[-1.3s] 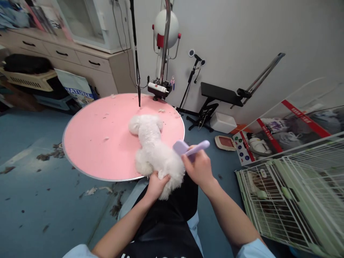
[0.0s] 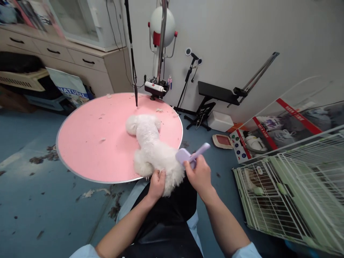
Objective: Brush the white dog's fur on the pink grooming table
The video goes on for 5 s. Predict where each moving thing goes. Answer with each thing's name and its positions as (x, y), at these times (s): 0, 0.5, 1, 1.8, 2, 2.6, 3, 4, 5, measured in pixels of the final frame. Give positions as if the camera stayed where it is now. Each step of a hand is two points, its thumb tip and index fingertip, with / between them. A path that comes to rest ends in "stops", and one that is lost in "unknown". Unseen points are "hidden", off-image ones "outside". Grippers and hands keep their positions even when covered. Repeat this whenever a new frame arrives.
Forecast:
lavender slicker brush: (190, 156) (199, 164) (187, 165) (188, 165) (198, 168) (187, 168) (201, 162) (182, 161) (195, 160)
left hand: (164, 170)/(164, 175) (165, 170)/(166, 175) (165, 169)/(166, 175) (167, 169)/(166, 173) (167, 169)/(166, 173) (167, 168)/(166, 173) (168, 170)/(165, 173) (170, 173)/(167, 170) (167, 171)/(165, 168)
right hand: (184, 163)/(187, 160) (193, 168)/(197, 166) (187, 169)/(190, 165) (187, 169)/(190, 165) (192, 167)/(195, 163) (187, 167)/(189, 164) (190, 166)/(193, 162) (185, 163)/(187, 159) (188, 161)/(190, 157)

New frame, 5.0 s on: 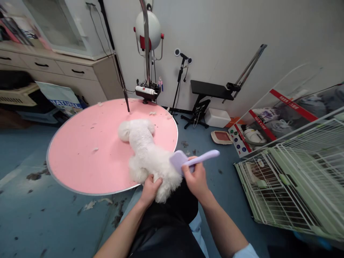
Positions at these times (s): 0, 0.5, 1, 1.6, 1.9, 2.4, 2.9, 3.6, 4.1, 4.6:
lavender slicker brush: (189, 161) (191, 168) (174, 170) (193, 168) (193, 174) (189, 157) (184, 158) (173, 165) (177, 166) (175, 169)
left hand: (162, 176)/(161, 173) (159, 174)/(155, 172) (164, 180)/(159, 172) (156, 180)/(155, 176) (158, 176)/(160, 178) (158, 169)/(160, 174) (158, 165)/(159, 170) (164, 173)/(162, 170) stops
right hand: (181, 164)/(184, 159) (194, 167)/(190, 169) (180, 172)/(182, 167) (189, 168)/(193, 167) (186, 176)/(190, 172) (179, 167)/(181, 162) (177, 168)/(178, 162) (174, 170)/(175, 164) (178, 167)/(179, 161) (177, 168)/(179, 163)

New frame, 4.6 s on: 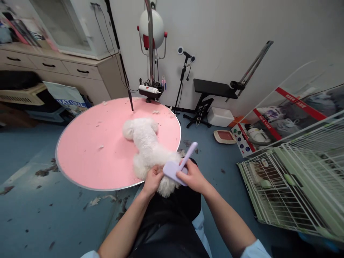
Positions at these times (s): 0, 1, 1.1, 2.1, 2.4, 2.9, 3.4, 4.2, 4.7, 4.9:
lavender slicker brush: (179, 168) (197, 160) (179, 167) (173, 167) (172, 163) (173, 165) (174, 163) (177, 159) (189, 137) (181, 151)
left hand: (167, 170)/(166, 167) (158, 176)/(154, 173) (160, 177)/(158, 175) (165, 174)/(164, 169) (163, 172)/(164, 169) (163, 173)/(163, 170) (163, 173)/(162, 170) stops
right hand: (181, 167)/(182, 162) (189, 162)/(193, 158) (181, 169)/(185, 163) (178, 164)/(179, 159) (178, 162)/(180, 158) (178, 160)/(180, 156) (177, 160)/(180, 157) (177, 159)/(180, 156) (181, 152)/(184, 149) (182, 152)/(186, 150)

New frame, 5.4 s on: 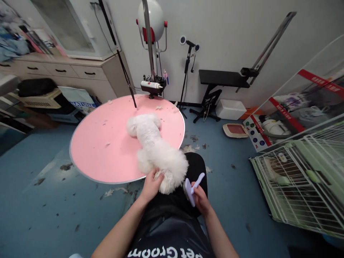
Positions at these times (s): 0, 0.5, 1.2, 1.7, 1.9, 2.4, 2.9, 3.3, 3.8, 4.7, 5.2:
lavender slicker brush: (192, 189) (192, 191) (170, 166) (155, 162) (171, 137) (162, 135) (154, 148) (154, 155) (161, 146) (162, 148) (162, 149)
small fluffy white dog: (155, 150) (154, 153) (150, 158) (143, 160) stops
left hand: (162, 172)/(162, 169) (154, 168)/(155, 173) (143, 168)/(147, 167) (151, 182)/(151, 182) (152, 182)/(151, 184) (152, 182)/(151, 185) (149, 182)/(150, 179) (148, 183)/(149, 180) (147, 184)/(149, 183) (148, 186)/(149, 187) (146, 188)/(148, 186)
right hand: (193, 187)/(191, 185) (194, 189)/(192, 186) (173, 166)/(171, 163) (158, 159)/(160, 154) (155, 148)/(158, 144) (151, 149)/(153, 145) (153, 154)/(155, 150) (153, 158)/(155, 154) (158, 151)/(161, 148) (156, 157)/(159, 153) (160, 153)/(164, 150)

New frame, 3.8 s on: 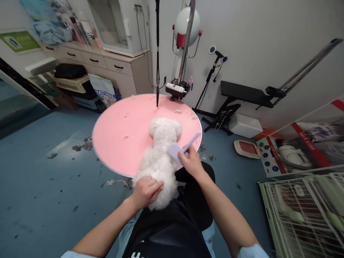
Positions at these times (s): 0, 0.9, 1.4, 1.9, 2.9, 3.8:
lavender slicker brush: (182, 150) (183, 154) (182, 154) (174, 154) (187, 154) (174, 165)
right hand: (178, 155)/(180, 153) (176, 161)/(179, 158) (180, 158)/(184, 155) (176, 156)/(178, 152) (182, 161)/(185, 157) (178, 166)/(181, 162)

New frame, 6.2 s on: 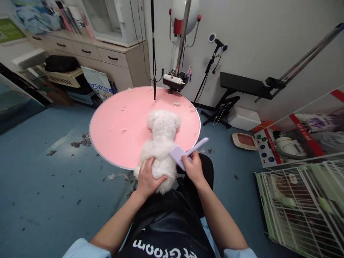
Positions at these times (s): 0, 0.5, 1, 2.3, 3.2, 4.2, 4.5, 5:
lavender slicker brush: (185, 154) (177, 168) (201, 155) (185, 153) (176, 162) (200, 150) (193, 152) (190, 149)
left hand: (166, 175)/(155, 158) (163, 176)/(156, 158) (161, 174)/(155, 157) (163, 175)/(158, 160) (164, 181)/(157, 158) (159, 178)/(161, 176) (160, 181)/(159, 180) (158, 180)/(156, 181)
right hand: (185, 157)/(189, 155) (180, 164)/(182, 160) (193, 157)/(197, 155) (182, 158)/(185, 154) (180, 160)/(182, 157) (185, 154)/(188, 150) (180, 156)/(183, 152) (181, 156)/(185, 153)

